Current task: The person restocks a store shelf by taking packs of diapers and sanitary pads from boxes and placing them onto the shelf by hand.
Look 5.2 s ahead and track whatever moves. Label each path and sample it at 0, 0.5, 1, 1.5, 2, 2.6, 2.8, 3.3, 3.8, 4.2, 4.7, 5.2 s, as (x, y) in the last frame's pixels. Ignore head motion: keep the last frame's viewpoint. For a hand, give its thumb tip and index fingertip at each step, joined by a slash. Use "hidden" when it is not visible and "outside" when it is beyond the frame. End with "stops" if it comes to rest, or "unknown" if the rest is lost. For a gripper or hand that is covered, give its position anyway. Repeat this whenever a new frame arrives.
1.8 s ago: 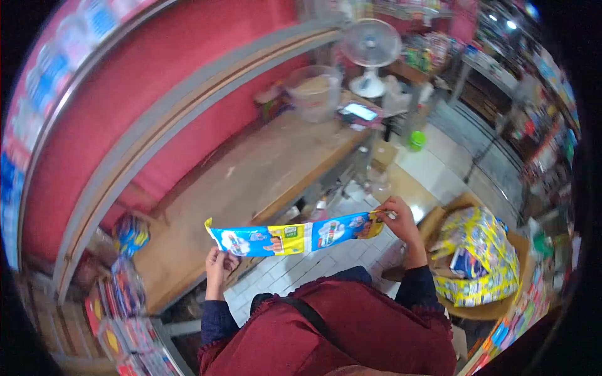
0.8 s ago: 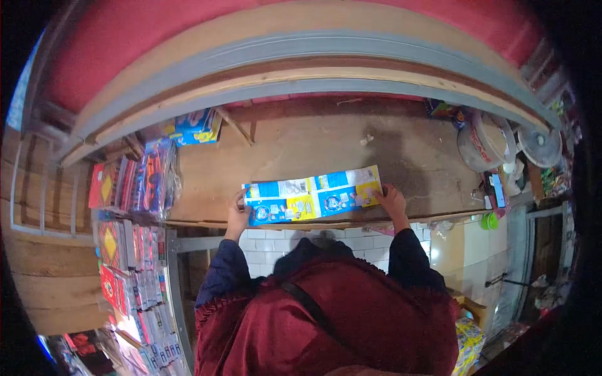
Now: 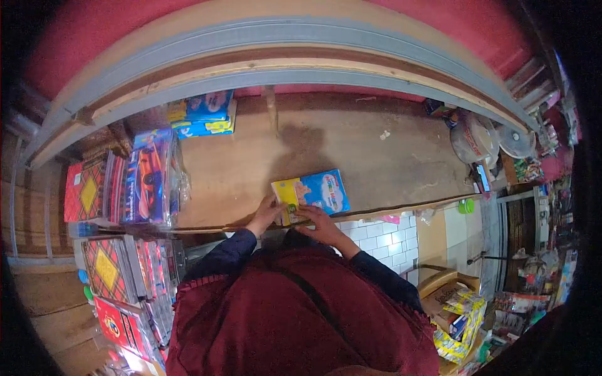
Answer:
blue and yellow diaper pack: (311, 196) (312, 193) (279, 195) (221, 87) (212, 86) (204, 87) (197, 91) (201, 101) stops
left hand: (283, 204)/(282, 196) (292, 208)/(272, 182) (252, 237)/(232, 226) (174, 261)/(172, 246) (161, 244)/(166, 228) (162, 252)/(166, 237) (159, 254)/(164, 238) (184, 236)/(194, 216) (356, 300)/(368, 287) (410, 343)/(412, 339) (467, 300)/(463, 301) (479, 309)/(472, 312)
right hand: (299, 228)/(298, 213) (351, 192)/(350, 185) (313, 193)/(305, 187) (220, 91)/(214, 93) (214, 97)/(219, 91) (208, 108)/(190, 102) (199, 113)/(181, 105) (242, 201)/(230, 185) (373, 319)/(383, 310) (390, 355)/(401, 352) (440, 324)/(448, 321) (452, 343)/(455, 345)

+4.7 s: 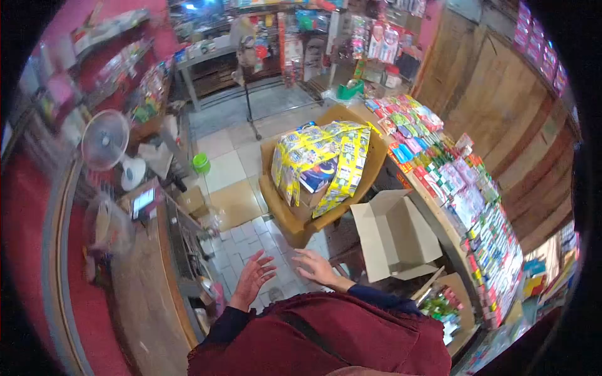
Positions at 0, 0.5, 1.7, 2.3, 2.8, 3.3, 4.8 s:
yellow Sweety diaper strip: (325, 149) (325, 149) (329, 124) (301, 108) (213, 139) (161, 175) (229, 260)
left hand: (255, 261)/(263, 250) (273, 205)/(283, 203) (300, 153)/(299, 159) (291, 100)/(283, 82) (186, 109)/(177, 93) (125, 154)/(98, 143) (235, 366)/(224, 355)
right hand: (301, 268)/(296, 257) (334, 205)/(337, 196) (359, 107)/(360, 105) (331, 75)/(337, 67) (219, 88)/(216, 74) (129, 134)/(131, 113) (197, 205)/(180, 212)

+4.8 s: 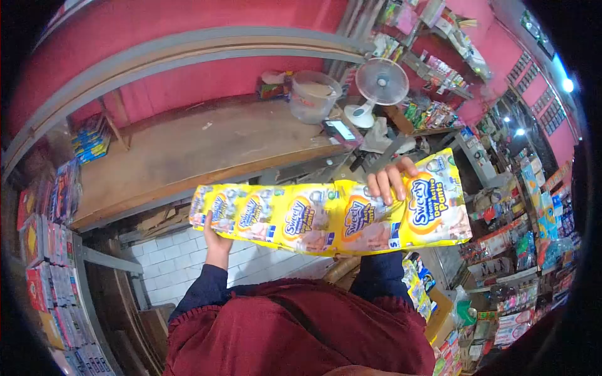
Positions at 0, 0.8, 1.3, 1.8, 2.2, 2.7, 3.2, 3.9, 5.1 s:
yellow Sweety diaper strip: (325, 216) (244, 219) (180, 200) (199, 194) (192, 203) (191, 203) (191, 122) (159, 119) (121, 129)
left hand: (209, 211)/(221, 202) (116, 209)/(122, 194) (148, 202)/(138, 195) (189, 219)/(184, 197) (206, 225)/(212, 204) (213, 220)/(214, 198) (139, 279)/(113, 273) (122, 286)/(99, 281) (105, 285)/(91, 275)
right hand: (415, 188)/(415, 174) (386, 169)/(368, 170) (219, 198)/(212, 189) (200, 190)/(198, 178) (213, 169)/(213, 173) (218, 186)/(216, 185) (206, 109)/(206, 109) (163, 100)/(167, 94) (132, 160)/(130, 165)

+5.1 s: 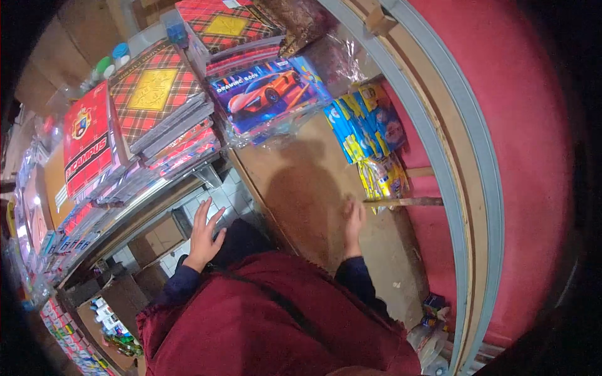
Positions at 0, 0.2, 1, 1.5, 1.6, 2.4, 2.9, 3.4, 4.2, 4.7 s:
left hand: (222, 230)/(224, 209) (221, 228)/(222, 208) (213, 233)/(212, 213) (202, 242)/(199, 225) unknown
right hand: (358, 203)/(352, 202) (370, 174)/(365, 174) (352, 150)/(345, 151) (340, 118)/(336, 118) (335, 121)/(332, 120) (333, 291)/(324, 283) outside outside outside outside

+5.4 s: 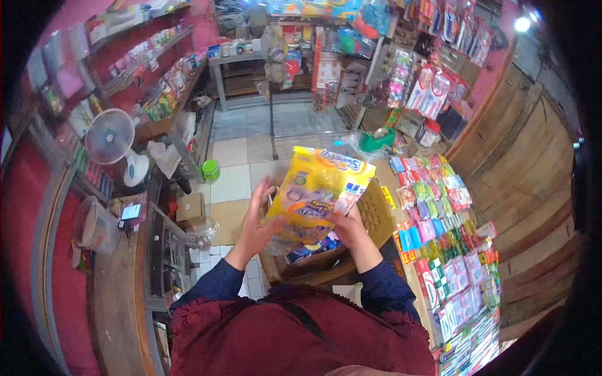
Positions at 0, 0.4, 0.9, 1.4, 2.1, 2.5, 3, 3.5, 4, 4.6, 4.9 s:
yellow Sweety diaper strip: (318, 196) (244, 226) (148, 328) hidden hidden hidden hidden outside hidden hidden hidden
left hand: (284, 216)/(267, 182) (235, 238)/(224, 222) (172, 338)/(136, 327) unknown
right hand: (328, 214)/(329, 189) (263, 235)/(263, 205) (173, 324)/(165, 308) unknown

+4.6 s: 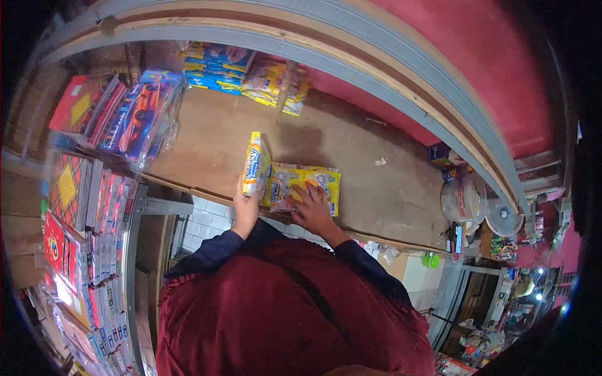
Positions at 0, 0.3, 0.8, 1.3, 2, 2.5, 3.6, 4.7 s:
yellow Sweety diaper strip: (290, 184) (318, 187) (342, 206) (341, 210) (287, 78) (261, 67) (308, 83) hidden
left hand: (259, 187)/(249, 174) (299, 203)/(310, 179) (336, 215)/(346, 193) (341, 226)/(344, 193) (203, 206)/(185, 186) (182, 204)/(162, 186) (311, 258)/(329, 240) (368, 375)/outside
right hand: (294, 212)/(288, 196) (306, 208)/(303, 193) (349, 196)/(338, 197) (340, 202)/(332, 195) (336, 82)/(328, 78) (316, 75)/(308, 77) (402, 286)/(399, 278) outside

